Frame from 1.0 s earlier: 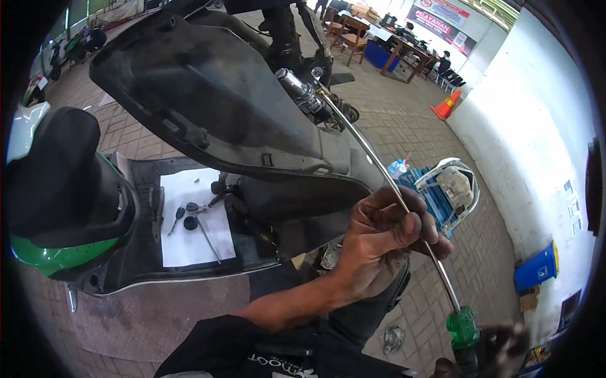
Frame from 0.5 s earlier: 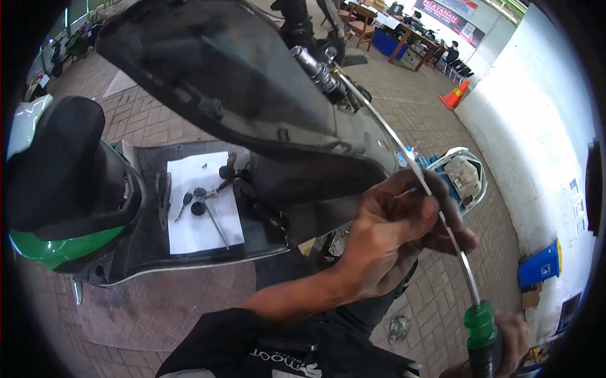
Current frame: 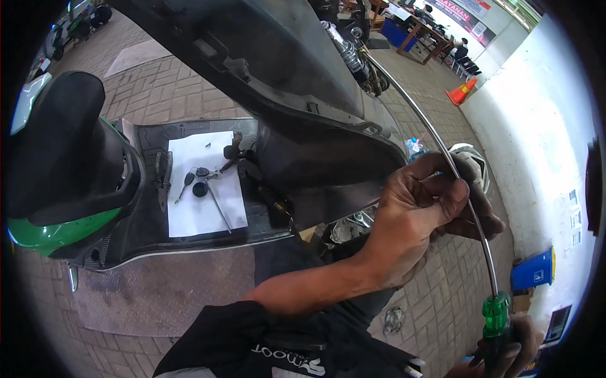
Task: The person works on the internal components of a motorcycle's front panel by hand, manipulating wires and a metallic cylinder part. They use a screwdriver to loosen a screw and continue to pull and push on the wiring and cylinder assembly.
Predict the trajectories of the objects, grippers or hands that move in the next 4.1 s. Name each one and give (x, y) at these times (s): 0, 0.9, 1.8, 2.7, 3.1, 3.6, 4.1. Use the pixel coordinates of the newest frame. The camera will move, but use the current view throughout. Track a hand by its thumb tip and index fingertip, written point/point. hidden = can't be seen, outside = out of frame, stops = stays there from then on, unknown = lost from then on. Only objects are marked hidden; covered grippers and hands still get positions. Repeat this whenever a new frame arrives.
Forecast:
green-handled long screwdriver: (476, 222) (468, 211) (467, 214) hidden hidden hidden hidden
dark gray plastic scooter inner panel: (265, 71) (265, 71) (265, 71) (265, 71) (265, 71) (265, 71) (254, 100)
left hand: (462, 181)/(473, 175) (464, 160)/(463, 167) (412, 123)/(450, 134) (92, 198)/(88, 148) (60, 53)/(105, 12) outside outside
right hand: (513, 351)/(526, 304) (499, 331)/(491, 282) (471, 325)/(477, 279) (358, 269)/(359, 263) (393, 204)/(395, 197) (376, 3)/outside outside

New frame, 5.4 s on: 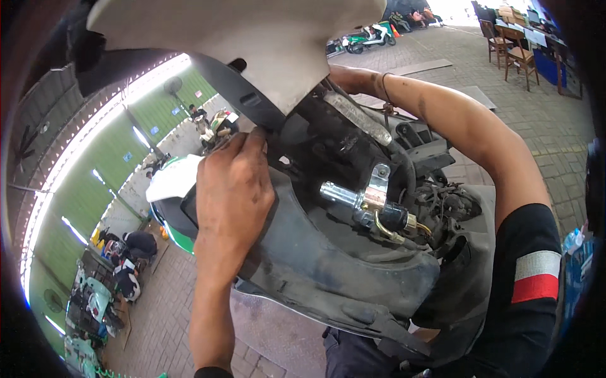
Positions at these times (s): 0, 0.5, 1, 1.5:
dark gray plastic scooter inner panel: (317, 265) (323, 273) (346, 279) (375, 260)
left hand: (262, 154)/(265, 133) (278, 148)/(264, 133) (310, 152)/(291, 132) (336, 172)/(299, 113)
right hand: (309, 92)/(293, 79) (306, 78)/(294, 72) (320, 71)/(315, 67) (353, 73)/(339, 66)

